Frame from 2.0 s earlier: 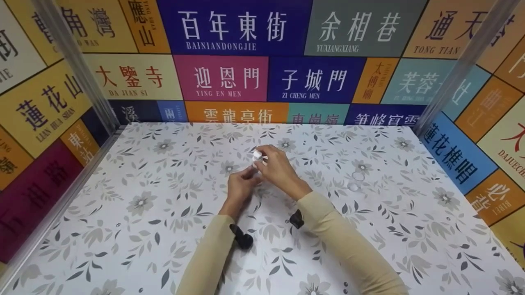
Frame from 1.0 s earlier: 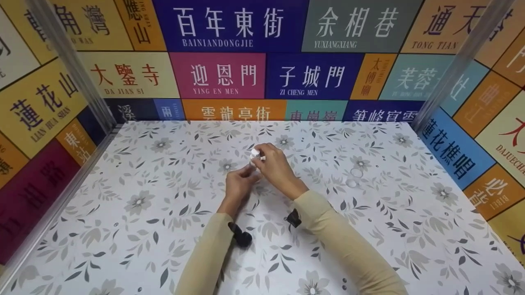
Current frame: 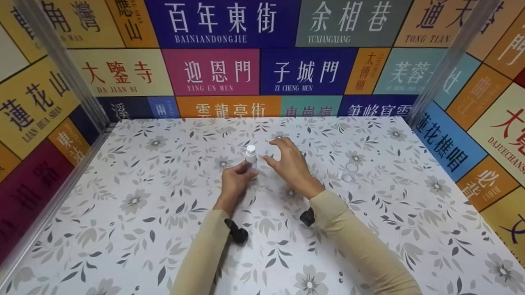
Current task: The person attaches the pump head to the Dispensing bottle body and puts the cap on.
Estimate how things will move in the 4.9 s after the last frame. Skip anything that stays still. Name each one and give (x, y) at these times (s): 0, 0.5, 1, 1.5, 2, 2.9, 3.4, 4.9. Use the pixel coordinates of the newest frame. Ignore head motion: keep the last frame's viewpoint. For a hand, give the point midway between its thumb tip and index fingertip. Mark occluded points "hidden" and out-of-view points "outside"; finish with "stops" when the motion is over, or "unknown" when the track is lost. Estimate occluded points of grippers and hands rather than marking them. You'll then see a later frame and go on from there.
right hand: (272, 146) (284, 148) (298, 149) (314, 147) (324, 150) (342, 155) (352, 157) (356, 165)

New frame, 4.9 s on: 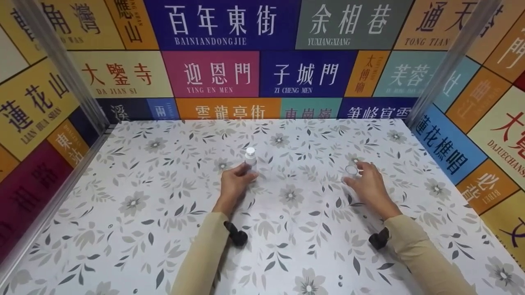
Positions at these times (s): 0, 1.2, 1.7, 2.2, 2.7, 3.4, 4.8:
clear plastic cap: (350, 174) (350, 173) (348, 172) (345, 168) (344, 165) (342, 158) (327, 150)
right hand: (356, 167) (354, 169) (352, 167) (347, 163) (348, 161) (348, 155) (332, 147)

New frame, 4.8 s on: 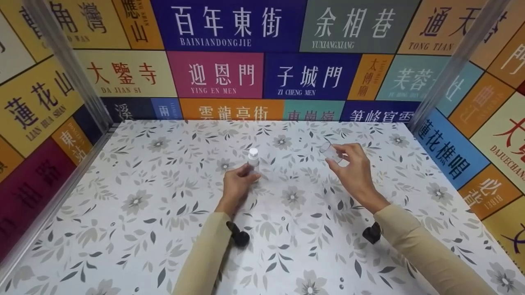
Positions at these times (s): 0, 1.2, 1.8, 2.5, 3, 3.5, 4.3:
clear plastic cap: (330, 152) (307, 150) (298, 152) (283, 148) (278, 147) (271, 149) (260, 149)
right hand: (335, 150) (311, 148) (304, 149) (291, 145) (286, 143) (280, 142) (269, 140)

